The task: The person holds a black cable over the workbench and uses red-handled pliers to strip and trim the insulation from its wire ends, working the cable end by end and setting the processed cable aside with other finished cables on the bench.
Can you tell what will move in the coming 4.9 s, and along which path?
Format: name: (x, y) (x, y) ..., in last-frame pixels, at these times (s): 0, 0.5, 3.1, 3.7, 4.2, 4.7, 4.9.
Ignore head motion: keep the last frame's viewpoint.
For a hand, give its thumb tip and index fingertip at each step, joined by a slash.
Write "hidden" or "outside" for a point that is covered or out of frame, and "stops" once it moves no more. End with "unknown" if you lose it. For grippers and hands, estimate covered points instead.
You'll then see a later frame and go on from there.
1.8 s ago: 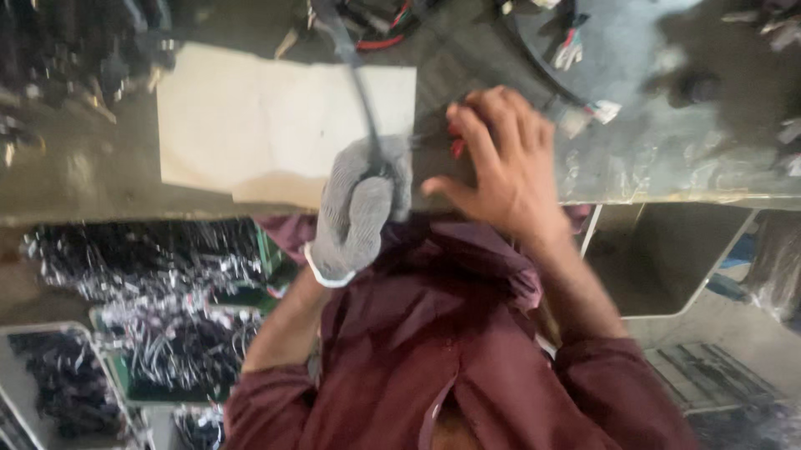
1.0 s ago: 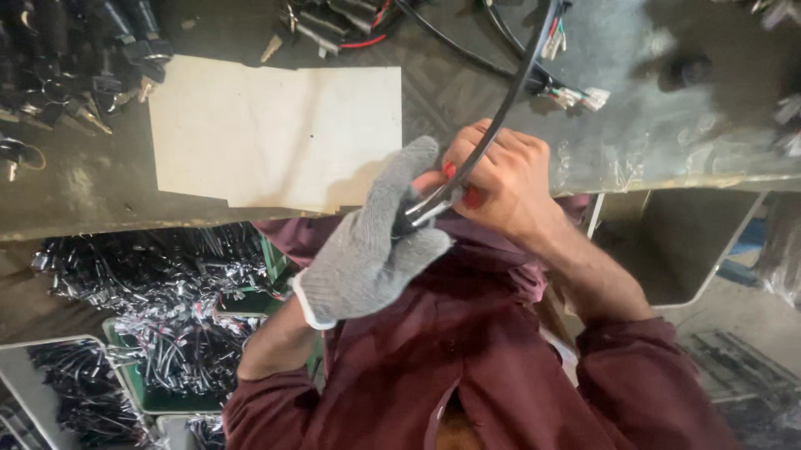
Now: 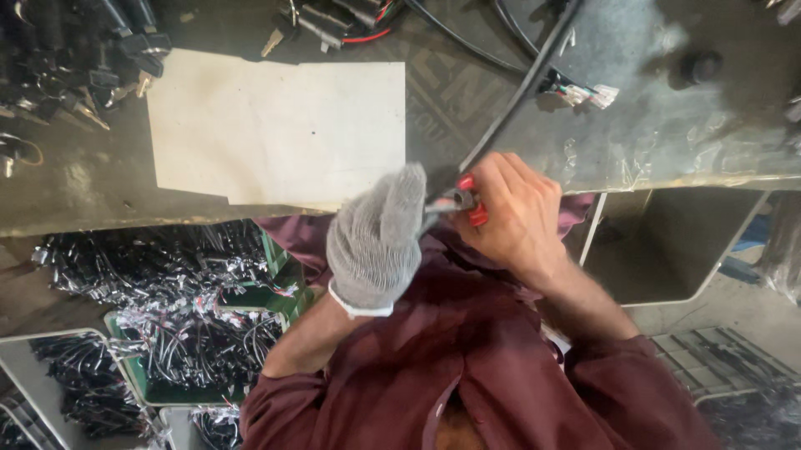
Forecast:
red-handled needle-nose pliers: (468, 201) (455, 195) (462, 123) stops
black cable with key switch: hidden hidden hidden (308, 208) (528, 274) (377, 169) (330, 198)
left hand: (424, 211)/(409, 170) (425, 211)/(404, 142) (415, 207)/(429, 208) (418, 239)/(431, 221) (523, 300)/(515, 263) (429, 204)/(439, 182) (425, 208)/(418, 187)
right hand: (451, 200)/(471, 183) (434, 197)/(454, 181) (397, 255)/(385, 253) (444, 246)/(449, 188) outside/(741, 350) (445, 210)/(437, 178) (463, 204)/(451, 169)

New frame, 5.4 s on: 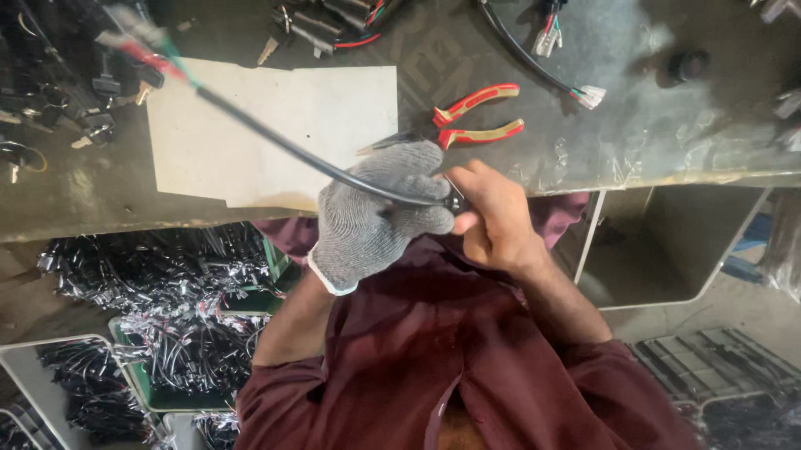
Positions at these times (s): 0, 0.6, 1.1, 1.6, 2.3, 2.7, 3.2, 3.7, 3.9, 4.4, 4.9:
red-handled needle-nose pliers: (447, 127) (447, 127) (447, 127) (447, 127) (447, 127) (447, 127) (460, 131) (454, 184) (462, 186) (445, 189) (457, 198)
black cable with key switch: (319, 165) (335, 156) (327, 236) (453, 77) (549, 129) (540, 115) (449, 100) (522, 141) (503, 139) (470, 118) (501, 113)
left hand: (446, 225)/(433, 189) (454, 233)/(465, 175) (433, 274)/(437, 243) (451, 180)/(454, 115) (429, 205)/(416, 163) (424, 197)/(415, 144) (404, 188)/(399, 166) (446, 243)/(431, 160) (434, 239)/(418, 146) (430, 226)/(386, 151) (406, 191)/(401, 157)
right hand: (444, 210)/(446, 173) (452, 208)/(428, 193) (441, 254)/(400, 214) (435, 203)/(458, 159) (446, 184)/(451, 173) (447, 177)/(431, 154) (443, 160)/(476, 108) (429, 180)/(446, 152) (421, 181)/(462, 169) (430, 193)/(434, 171) (443, 200)/(453, 171)

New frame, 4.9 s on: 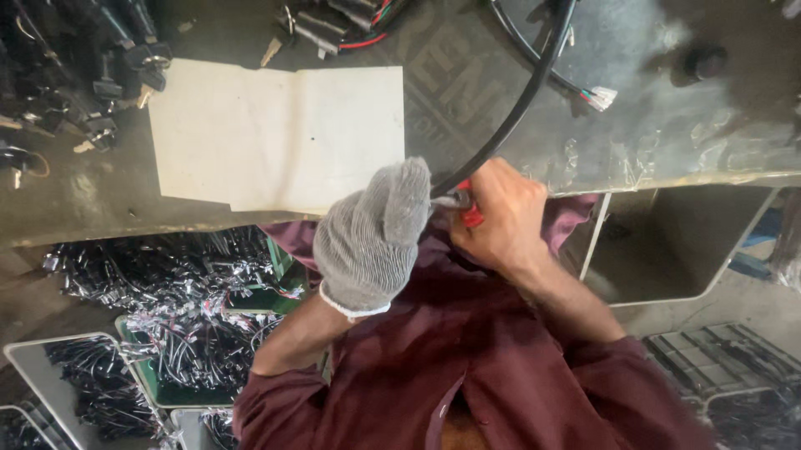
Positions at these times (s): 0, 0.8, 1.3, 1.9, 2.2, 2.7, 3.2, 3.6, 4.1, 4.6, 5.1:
red-handled needle-nose pliers: (466, 202) (454, 200) (461, 133) (485, 125) stops
black cable with key switch: (513, 119) (496, 118) hidden hidden hidden hidden hidden hidden hidden hidden hidden
black cable with key switch: (384, 6) (384, 6) (384, 6) (445, 183) (316, 322) (297, 194) (537, 262) (400, 163) (366, 211) (310, 164) (306, 168)
left hand: (414, 197)/(410, 164) (422, 221)/(408, 146) (333, 48)/(295, 10) (395, 218)/(412, 200) (400, 191)/(401, 154) (417, 252)/(397, 166) (499, 268)/(481, 226) (401, 210)/(429, 199) (442, 207)/(415, 179) (460, 211)/(434, 177) (437, 191)/(407, 159)
right hand: (451, 204)/(461, 175) (431, 200)/(442, 176) (414, 156)/(467, 91) (561, 125)/(489, 148) (379, 323)/(362, 318) (440, 234)/(463, 183) outside/(719, 297) (489, 163)/(440, 135) (449, 195)/(460, 146) (464, 197)/(456, 164) (442, 194)/(448, 160)

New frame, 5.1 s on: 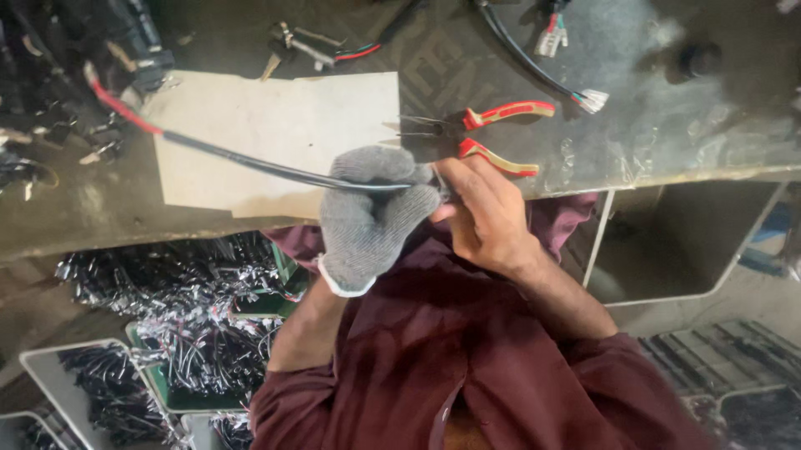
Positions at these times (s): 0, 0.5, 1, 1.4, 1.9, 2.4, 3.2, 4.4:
red-handled needle-nose pliers: (473, 132) (473, 132) (473, 132) (473, 132) (473, 132) (473, 132) (473, 132) (473, 193)
black cable with key switch: (300, 176) (300, 224) (305, 204) (306, 169) (299, 177) (340, 131) (396, 79) (507, 163)
left hand: (431, 196)/(400, 165) (439, 206)/(427, 188) (426, 206)/(415, 174) (429, 207)/(414, 176) (420, 202)/(413, 165) (444, 222)/(456, 169) (431, 182)/(434, 156) (417, 235)/(423, 155)
right hand: (437, 199)/(440, 165) (436, 198)/(435, 164) (429, 205)/(436, 166) (430, 205)/(435, 167) (431, 200)/(428, 170) (437, 205)/(415, 191) (438, 195)/(452, 152) (429, 184)/(474, 177)

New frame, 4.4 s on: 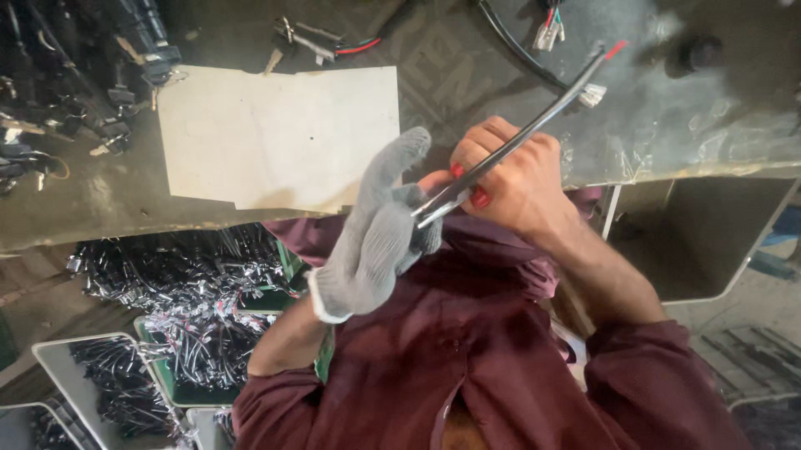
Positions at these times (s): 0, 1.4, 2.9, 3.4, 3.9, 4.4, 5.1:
red-handled needle-nose pliers: (468, 188) (487, 202) (480, 137) (486, 124) stops
black cable with key switch: (498, 155) (509, 124) (265, 149) hidden hidden hidden hidden
black cable with key switch: (384, 35) (384, 35) (384, 35) (400, 45) (366, 294) (359, 182) (393, 139)
left hand: (409, 225)/(418, 148) (459, 237)/(432, 169) (315, 140)/(262, 95) (396, 69)/(373, 59) (403, 211)/(407, 191) (445, 256)/(457, 223) (391, 181)/(419, 167)
right hand: (426, 179)/(470, 171) (454, 190)/(475, 172) (446, 164)/(480, 122) (453, 146)/(510, 91) (377, 308)/(356, 280) (427, 238)/(435, 180) (467, 168)/(453, 130)

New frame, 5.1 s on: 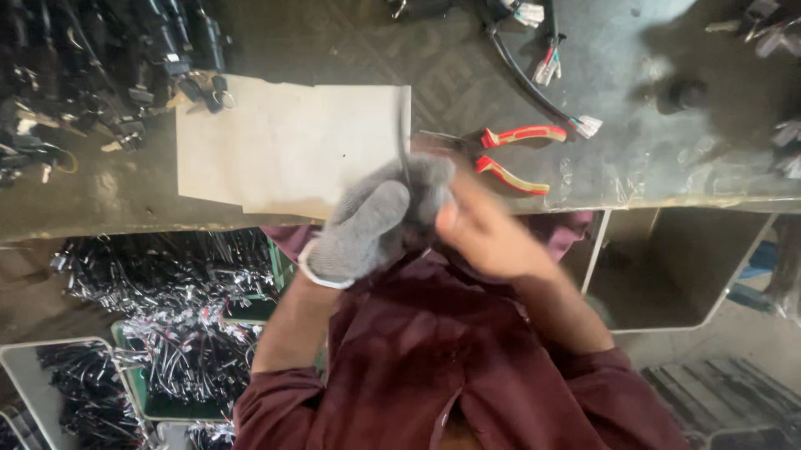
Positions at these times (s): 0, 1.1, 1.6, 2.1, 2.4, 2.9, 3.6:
red-handled needle-nose pliers: (489, 151) (489, 151) (489, 151) (489, 151) (489, 151) (483, 198) (467, 205)
black cable with key switch: (405, 156) (414, 124) (338, 141) (407, 114) (362, 102) (500, 144) (471, 144)
left hand: (404, 195)/(430, 184) (455, 233)/(423, 169) (442, 228)/(455, 184) (437, 199)/(448, 173) (381, 174)/(396, 146) (414, 233)/(442, 192) (445, 237)/(415, 166)
right hand: (472, 188)/(460, 152) (463, 201)/(447, 186) (445, 222)/(425, 207) (452, 206)/(448, 173) (451, 203)/(499, 140) (457, 193)/(471, 182) (458, 209)/(461, 179)

